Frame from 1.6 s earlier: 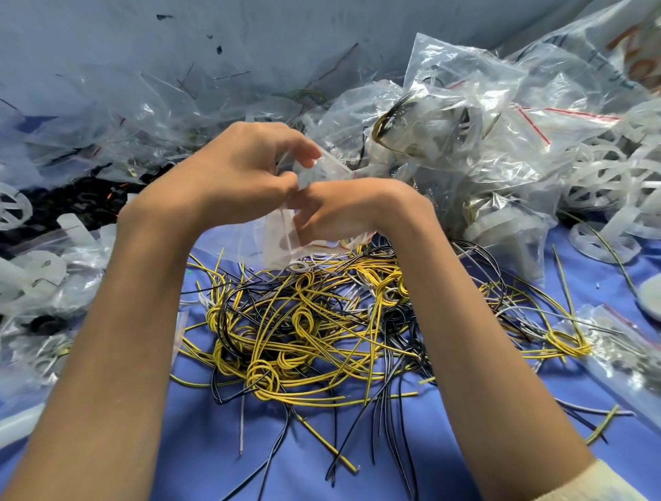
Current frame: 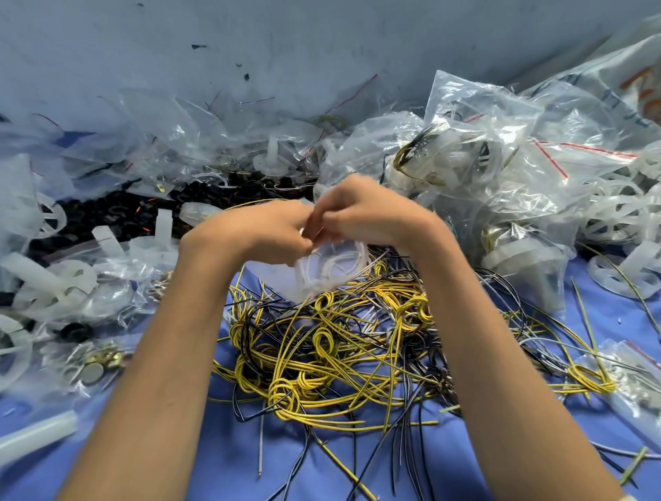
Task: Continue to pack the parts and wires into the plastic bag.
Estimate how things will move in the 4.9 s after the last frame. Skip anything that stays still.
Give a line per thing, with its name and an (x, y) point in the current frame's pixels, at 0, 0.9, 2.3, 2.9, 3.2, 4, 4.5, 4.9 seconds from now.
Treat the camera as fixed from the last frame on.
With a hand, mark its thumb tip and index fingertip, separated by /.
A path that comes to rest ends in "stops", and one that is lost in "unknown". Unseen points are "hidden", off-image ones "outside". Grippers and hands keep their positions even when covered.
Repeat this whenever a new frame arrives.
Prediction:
clear zip bag with red stripe: (315, 267) (290, 283) (298, 249) (309, 235) (313, 228) (326, 238) (334, 248) (330, 254)
white plastic spoked wheel: (330, 265) hidden (314, 248) hidden hidden hidden hidden hidden
white plastic spoked wheel: (199, 214) (215, 217) (337, 205) (327, 227) (324, 226) (326, 231) (339, 253) (332, 259)
left hand: (306, 243)/(318, 248) (300, 291)/(293, 300) (304, 224)/(324, 231) (295, 209)/(335, 185) (302, 207)/(327, 171) (308, 244)/(342, 200) (320, 261)/(342, 232) (334, 282)/(355, 263)
right hand: (323, 222)/(305, 237) (237, 222)/(234, 216) (338, 192)/(356, 195) (332, 207)/(351, 220) (327, 209)/(341, 205) (340, 251)/(332, 203) (347, 226)/(339, 212) (339, 245)/(338, 250)

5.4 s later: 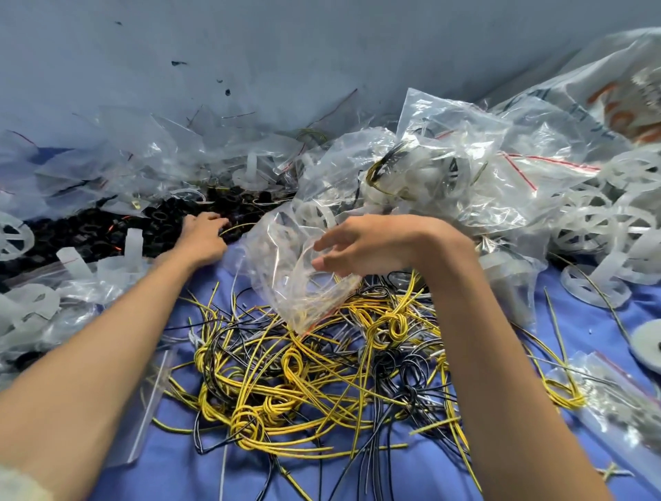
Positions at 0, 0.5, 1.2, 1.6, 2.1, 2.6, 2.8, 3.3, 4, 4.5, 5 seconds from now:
clear zip bag with red stripe: (294, 267) (291, 270) (295, 268) (297, 266) (301, 268) (310, 277) (311, 277) (309, 232) (316, 251) (317, 257) (310, 269)
white plastic spoked wheel: (292, 263) (288, 267) (292, 266) (294, 264) (296, 266) hidden hidden hidden (325, 225) hidden hidden
small black ring: hidden hidden (198, 265) (227, 242) (260, 229) (312, 291) (316, 291) hidden hidden hidden hidden
knotted yellow wire bundle: (397, 325) (397, 325) (397, 325) (397, 325) (397, 325) (397, 325) (397, 325) (397, 325) (394, 330) (379, 270) (359, 216)
left hand: (219, 239)/(223, 221) (206, 247)/(217, 238) (212, 265)/(208, 260) (254, 237)/(248, 226) (284, 236)/(272, 232) (331, 290)/(333, 267) (314, 281)/(320, 254) (290, 216)/(312, 188) (319, 238)/(325, 196) (348, 229)/(357, 214) (349, 237)/(318, 250)
right hand: (309, 261)/(315, 255) (305, 269)/(306, 258) (313, 263)/(312, 245) (314, 258)/(312, 240) (318, 257)/(316, 240) (328, 249)/(322, 232) (326, 248)/(320, 231) (318, 243)/(316, 237) (383, 334)/(376, 320) (365, 263)/(360, 262) (352, 196)/(347, 198)

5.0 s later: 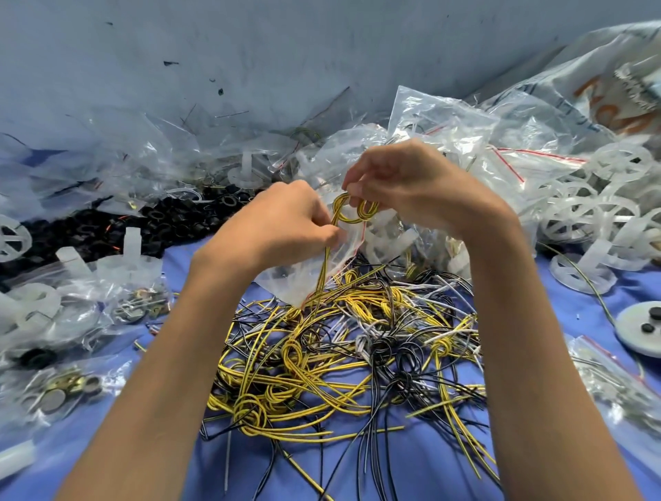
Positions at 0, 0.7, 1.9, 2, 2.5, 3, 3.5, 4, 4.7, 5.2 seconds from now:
clear zip bag with red stripe: (307, 260) (302, 264) (306, 261) (307, 263) (301, 248) (297, 243) (306, 238) (302, 238) (298, 222) (298, 222)
knotted yellow wire bundle: (353, 208) (343, 203) (338, 200) (333, 206) (320, 227) (305, 257) (312, 251) (300, 253) (301, 232) (300, 232)
left hand: (344, 229)/(314, 242) (334, 216)/(320, 244) (337, 235)/(331, 233) (327, 247)/(328, 249) (300, 225)/(329, 199) (302, 214)/(329, 185) (301, 215)/(328, 186) (292, 209)/(323, 187) (277, 212)/(281, 165) (278, 210)/(285, 164)
right hand: (346, 188)/(341, 191) (358, 202)/(350, 207) (334, 195)/(342, 230) (328, 204)/(324, 216) (330, 219)/(328, 213) (306, 250)/(301, 211) (347, 213)/(326, 216) (325, 237)/(299, 210) (325, 267)/(324, 277) (317, 292)/(307, 291)

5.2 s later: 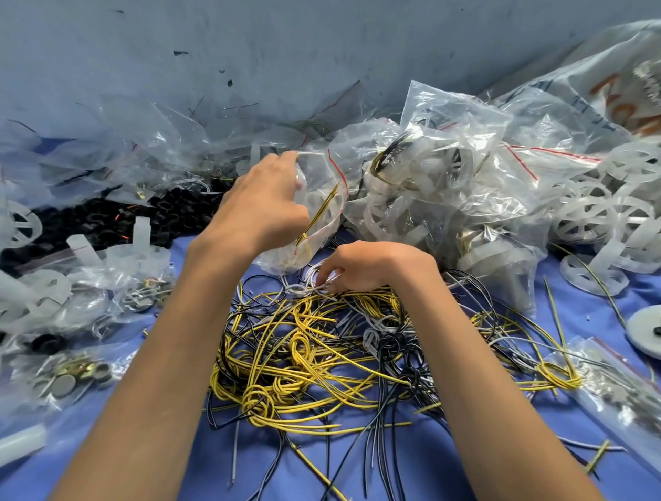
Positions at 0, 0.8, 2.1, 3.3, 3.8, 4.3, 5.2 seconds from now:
clear zip bag with red stripe: (308, 215) (303, 225) (304, 222) (303, 230) (308, 233) (307, 240) (305, 237)
knotted yellow wire bundle: (310, 225) (309, 241) hidden (310, 243) (308, 246) (307, 250) (308, 252)
knotted white wire bundle: (320, 276) (331, 224) (323, 181) (320, 198) (333, 204) (324, 217) hidden
left hand: (288, 202)/(296, 157) (319, 175)/(320, 210) (322, 165)/(321, 175) (328, 202)/(318, 208) (298, 229)/(329, 208) (298, 232)/(337, 189) (299, 214)/(336, 187)
right hand: (324, 286)/(314, 285) (336, 213)/(335, 230) (329, 181)/(305, 188) (344, 210)/(328, 187) (353, 208)/(343, 201) (343, 216)/(327, 215) (324, 229)/(301, 218)

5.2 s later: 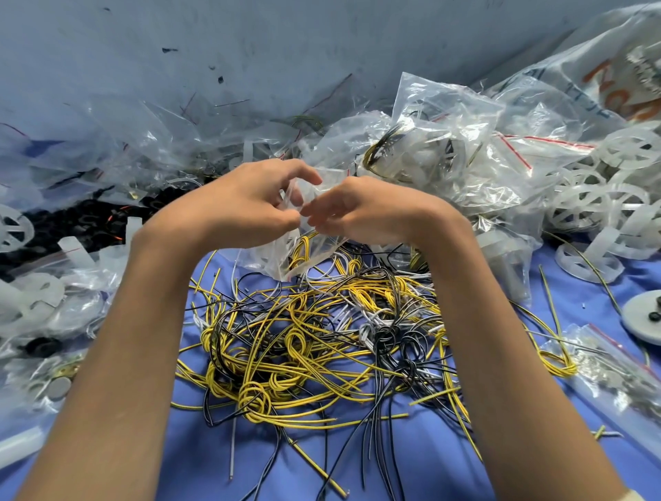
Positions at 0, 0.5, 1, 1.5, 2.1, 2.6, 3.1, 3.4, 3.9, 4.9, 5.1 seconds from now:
clear zip bag with red stripe: (297, 232) (308, 224) (309, 227) (310, 237) (305, 253) (308, 248) (313, 247) (306, 252) (298, 257) (296, 245) (301, 243)
knotted yellow wire bundle: (302, 248) (300, 243) (301, 245) (304, 249) (304, 253) (303, 255) (298, 269) (294, 262) (302, 259) (305, 253) (301, 257)
knotted black wire bundle: hidden hidden (371, 271) (366, 271) (359, 232) (357, 209) (362, 229) (347, 201) (328, 206) (301, 250) (302, 241)
left hand: (291, 209)/(328, 181) (277, 217)/(322, 186) (289, 221)/(329, 199) (318, 224)/(334, 208) (365, 213)/(353, 218) (347, 222)/(343, 239) (319, 234)/(302, 258) (336, 240)/(323, 254) (345, 235)/(325, 233) (294, 215)/(320, 214) (300, 217)/(325, 216)
right hand: (316, 224)/(293, 214) (356, 222)/(353, 224) (367, 277)/(372, 268) (365, 287)/(362, 268) (364, 256)/(331, 228) (372, 217)/(347, 209) (381, 225)/(378, 241) (359, 202)/(349, 216) (319, 214)/(324, 230) (322, 239)/(320, 237) (319, 220)/(309, 225)

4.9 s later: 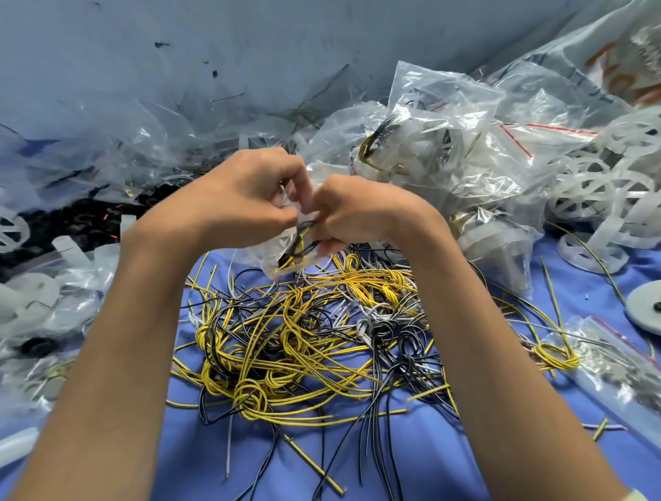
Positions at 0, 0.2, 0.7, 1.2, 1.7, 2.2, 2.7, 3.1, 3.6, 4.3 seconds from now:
clear zip bag with red stripe: (289, 240) (294, 237) (285, 233) (289, 233) (304, 227) (287, 225) (264, 241) (310, 234) (293, 223) (320, 240)
white plastic spoked wheel: hidden hidden hidden hidden hidden hidden hidden hidden (242, 261) (260, 270)
white plastic spoked wheel: hidden hidden hidden hidden hidden (287, 210) (265, 252) (298, 263) (288, 243) (293, 258)
small black ring: hidden hidden hidden hidden hidden hidden (289, 261) (331, 260) (328, 266) (322, 275)
knotted yellow wire bundle: (299, 248) (294, 252) (294, 252) (298, 255) (299, 246) (287, 251) (304, 245) (344, 235) (326, 240) (331, 258)
knotted black wire bundle: (296, 245) (297, 236) (294, 240) (301, 230) (307, 232) (291, 228) (307, 220) (320, 214) (325, 214) (334, 239)
left hand: (287, 209)/(313, 207) (293, 211)/(317, 210) (284, 205)/(311, 206) (283, 206)/(314, 209) (278, 230)/(317, 204) (240, 214)/(297, 223) (317, 176)/(335, 149) (287, 256)/(297, 217) (257, 223)/(252, 220) (238, 250)/(252, 245)
right hand: (317, 234)/(315, 231) (313, 214)/(303, 219) (298, 243)/(314, 251) (298, 258)/(307, 249) (316, 210)/(290, 201) (334, 192)/(314, 191) (274, 230)/(276, 203) (334, 179)/(347, 204) (358, 190)/(355, 181) (377, 232)/(379, 241)

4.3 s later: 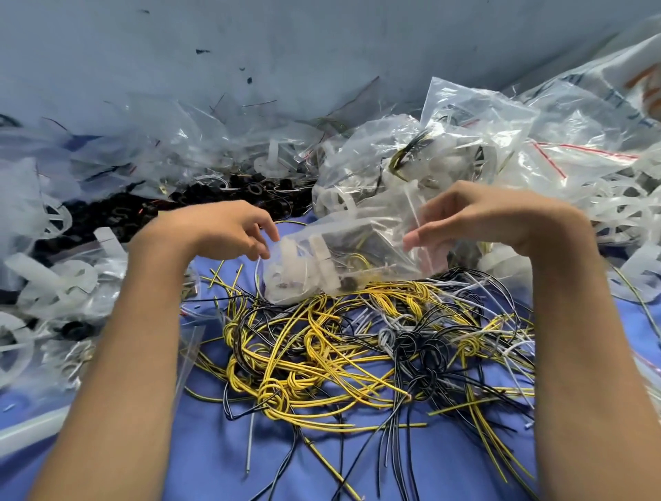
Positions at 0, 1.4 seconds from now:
white plastic spoked wheel: (289, 274) (301, 266)
knotted yellow wire bundle: (359, 267) (373, 268)
left hand: (266, 252)/(280, 248) (192, 275)/(171, 261)
right hand: (408, 244)/(407, 253) (356, 251)/(351, 251)

